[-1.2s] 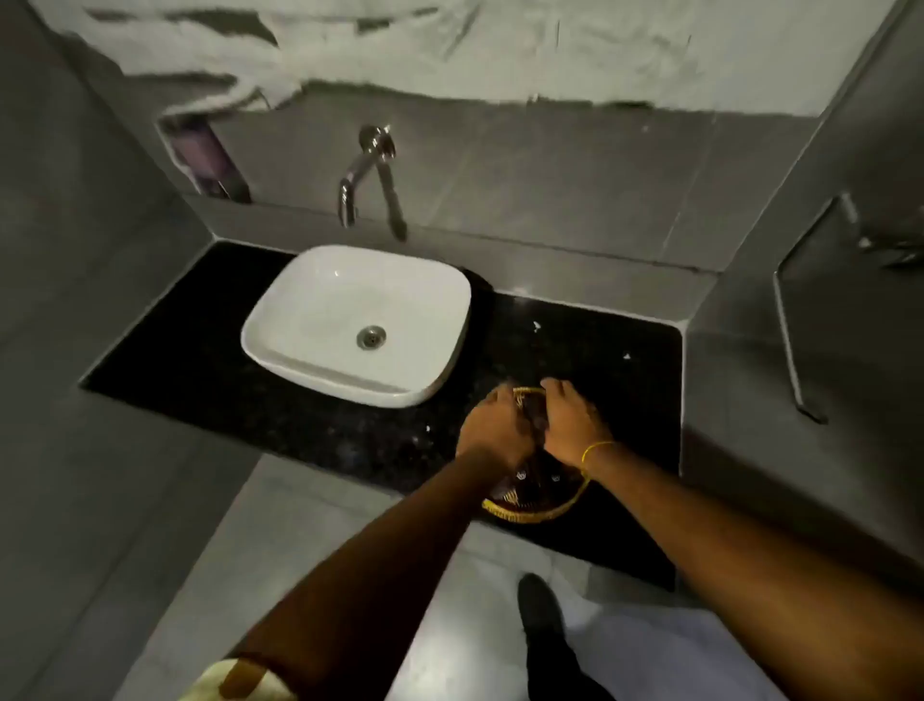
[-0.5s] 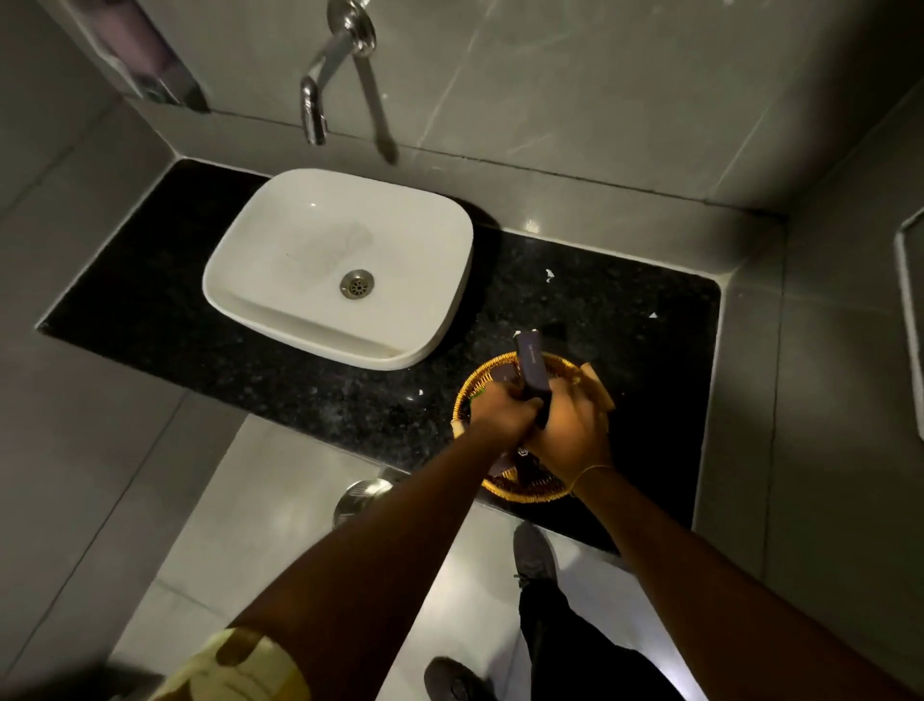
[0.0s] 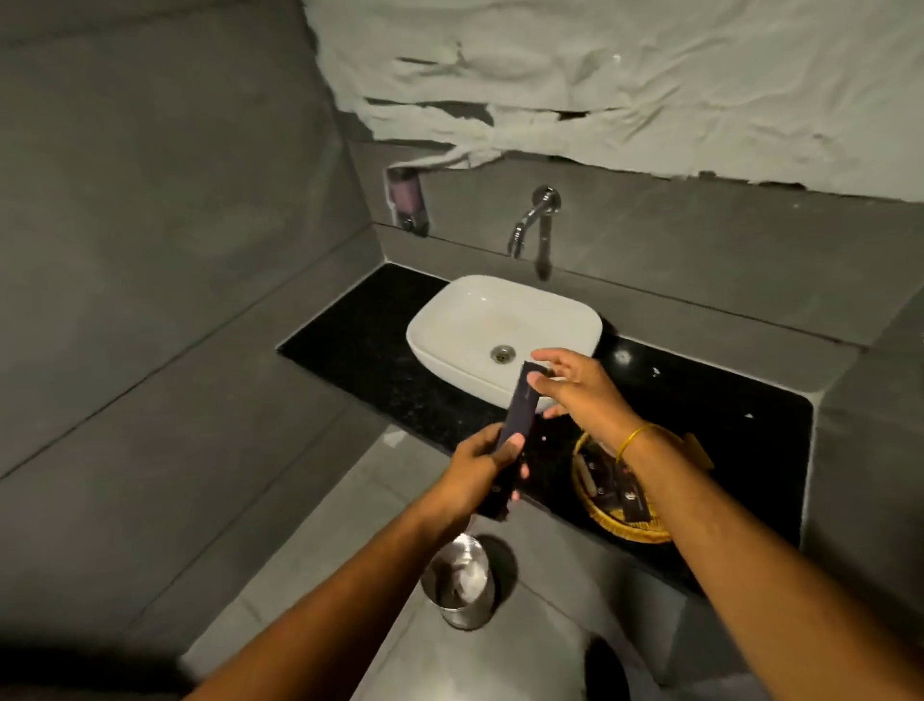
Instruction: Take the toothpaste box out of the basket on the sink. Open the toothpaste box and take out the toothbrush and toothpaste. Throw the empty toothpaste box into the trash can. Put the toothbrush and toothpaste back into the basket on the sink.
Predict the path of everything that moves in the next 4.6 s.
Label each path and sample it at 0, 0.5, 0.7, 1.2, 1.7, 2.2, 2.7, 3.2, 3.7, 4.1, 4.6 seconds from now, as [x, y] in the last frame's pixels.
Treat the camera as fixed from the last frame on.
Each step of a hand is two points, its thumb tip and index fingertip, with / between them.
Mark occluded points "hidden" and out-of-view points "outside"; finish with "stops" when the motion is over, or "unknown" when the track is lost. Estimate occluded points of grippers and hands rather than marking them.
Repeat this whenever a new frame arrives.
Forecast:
long dark toothpaste box: [514, 434] [441, 525] [425, 523] [448, 483] [425, 513] [393, 587] [462, 597] [456, 592] [456, 592] [456, 592] hidden
white toothbrush: hidden hidden hidden hidden hidden [495, 546] [513, 690] [522, 628] [555, 498] [658, 476] [656, 481]
small toothpaste tube with red cap: hidden hidden hidden hidden [500, 564] [530, 547] [539, 682] [537, 618] [613, 469] [674, 472] hidden
left hand: [523, 438]/[529, 445] [404, 583]/[410, 582] [371, 596]/[378, 579] [396, 527]/[402, 518] [370, 545]/[383, 531] [355, 627]/[359, 625] [445, 585]/[441, 591] [498, 628]/[507, 637] [552, 512]/[555, 512] [664, 478]/[653, 486] [655, 493]/[652, 482]
right hand: [532, 379]/[530, 362] [454, 479]/[434, 480] [451, 495]/[438, 494] [480, 519]/[457, 530] [497, 562]/[479, 550] [537, 557]/[532, 546] [549, 684]/[544, 685] [547, 621]/[540, 615] [629, 473]/[627, 455] [679, 461]/[662, 455] [653, 459]/[655, 455]

